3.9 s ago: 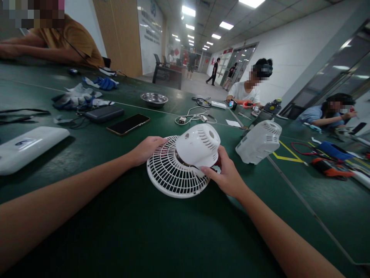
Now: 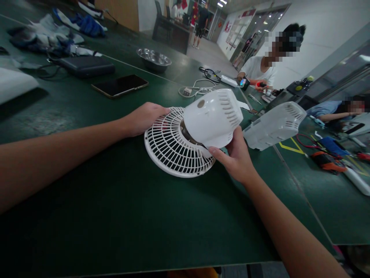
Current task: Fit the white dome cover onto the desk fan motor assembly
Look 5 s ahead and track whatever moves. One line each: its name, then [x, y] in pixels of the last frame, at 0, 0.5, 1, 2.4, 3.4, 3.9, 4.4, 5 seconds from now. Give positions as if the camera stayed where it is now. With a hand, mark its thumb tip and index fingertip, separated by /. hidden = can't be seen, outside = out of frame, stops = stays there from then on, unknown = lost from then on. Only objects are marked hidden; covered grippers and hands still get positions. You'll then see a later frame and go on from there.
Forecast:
white vented dome cover: [213, 118] [213, 118] [255, 107] [255, 132] [255, 132] [255, 132] hidden hidden
white vented dome cover: [291, 118] [291, 118] [291, 118] [287, 118] [308, 98] [306, 112] [266, 102] [228, 121]
stack of white dome covers: [273, 127] [273, 127] [273, 127] [275, 124] [289, 111] [301, 117] stops
right hand: [209, 150]/[221, 119] [209, 149]/[220, 124] [269, 123]/[236, 123] [260, 132]/[295, 126] [269, 124]/[298, 119] [285, 125]/[303, 124] [256, 125]/[274, 116] [228, 148]/[230, 123]

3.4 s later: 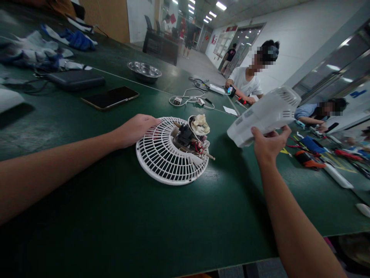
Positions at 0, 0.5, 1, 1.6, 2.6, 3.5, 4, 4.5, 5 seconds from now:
white fan grille with motor assembly: [173, 149] [173, 149] [173, 149] [174, 149] [175, 149] [171, 166] stops
white vented dome cover: [282, 106] [282, 117] [247, 110] [215, 128] [222, 123] [194, 138] stops
stack of white dome covers: [260, 120] [266, 126] stops
left hand: [162, 122]/[163, 128] [163, 122]/[164, 129] [163, 122]/[163, 128] [149, 125]/[161, 118] [160, 134]/[166, 119] [178, 156]/[182, 133] stops
right hand: [252, 129]/[276, 124] [267, 129]/[282, 128] [241, 130]/[256, 122] [217, 153]/[217, 130] [233, 125]/[223, 125] [199, 159]/[210, 122] [199, 160]/[207, 124] [199, 160]/[205, 125] [197, 162]/[205, 125]

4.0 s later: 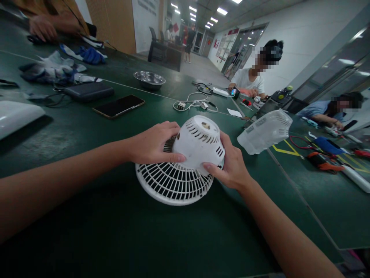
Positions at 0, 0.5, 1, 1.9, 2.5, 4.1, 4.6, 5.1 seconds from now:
white fan grille with motor assembly: [175, 172] [175, 172] [175, 172] [187, 165] [187, 166] [192, 145] [177, 137] [175, 136]
white vented dome cover: [199, 144] [199, 144] [199, 144] [196, 141] [196, 143] hidden [227, 134] [253, 141]
left hand: [184, 159]/[186, 142] [185, 161]/[187, 142] [183, 162]/[187, 140] [188, 171]/[192, 111] [188, 173]/[195, 120] [173, 128]/[170, 128] [165, 124]/[161, 124] [162, 123]/[159, 124]
right hand: [203, 165]/[210, 129] [202, 166]/[208, 130] [201, 168]/[208, 130] [200, 170]/[208, 127] [198, 171]/[209, 128] unknown

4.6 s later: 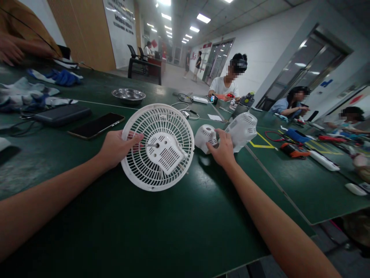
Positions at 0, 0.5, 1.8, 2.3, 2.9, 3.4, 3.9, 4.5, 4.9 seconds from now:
white vented dome cover: [206, 138] [228, 141] [228, 141] [228, 141] [228, 141] [228, 141] hidden hidden hidden
white vented dome cover: hidden hidden [254, 117] [248, 117] [249, 116] [251, 117] [216, 119] [198, 135] [198, 135]
right hand: [210, 142]/[216, 130] [229, 140]/[250, 130] [236, 133]/[251, 132] [233, 135]/[247, 131] [240, 131]/[256, 126] [242, 131]/[257, 125] [216, 138]/[229, 125] [201, 145]/[208, 135] [186, 146]/[174, 153]

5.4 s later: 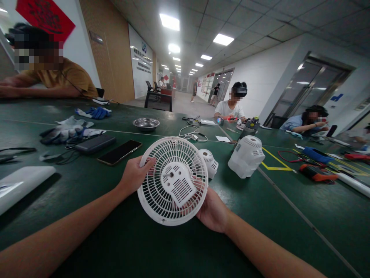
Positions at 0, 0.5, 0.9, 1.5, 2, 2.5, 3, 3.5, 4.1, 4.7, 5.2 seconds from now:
white fan grille with motor assembly: [173, 181] [180, 181] [168, 196] [169, 198] [169, 199] [168, 198] [168, 201] [168, 202] [168, 206] stops
white vented dome cover: [208, 163] [208, 163] [208, 163] [204, 163] [208, 162] [201, 159] [180, 179] [184, 179] stops
left hand: [157, 160]/[156, 163] [144, 149]/[157, 165] [161, 165]/[162, 170] [161, 165]/[161, 172] [161, 164]/[161, 172] [160, 164]/[160, 171] [160, 164]/[161, 171] [160, 164]/[161, 171] [159, 164]/[162, 160] [173, 193]/[178, 173] [175, 197]/[177, 175]
right hand: [195, 177]/[184, 179] [201, 185]/[207, 161] [190, 204]/[193, 172] [207, 175]/[213, 155] [220, 160]/[210, 164] [213, 166]/[212, 158] [189, 197]/[194, 167] [192, 197]/[197, 165] [192, 197]/[197, 163] [193, 195]/[197, 160] [190, 196]/[195, 160]

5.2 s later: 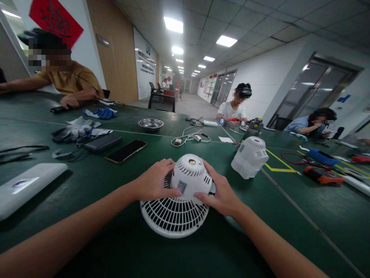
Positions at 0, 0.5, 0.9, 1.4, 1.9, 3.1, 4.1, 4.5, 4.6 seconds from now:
white fan grille with motor assembly: [175, 205] [175, 205] [184, 200] stops
left hand: [180, 194]/[181, 173] [179, 192]/[181, 174] [181, 198]/[184, 153] [184, 207]/[186, 158] [184, 206]/[185, 156] unknown
right hand: [195, 194]/[200, 159] [195, 193]/[201, 158] [199, 201]/[202, 164] [199, 204]/[197, 169] [198, 206]/[197, 167] [201, 203]/[197, 166] stops

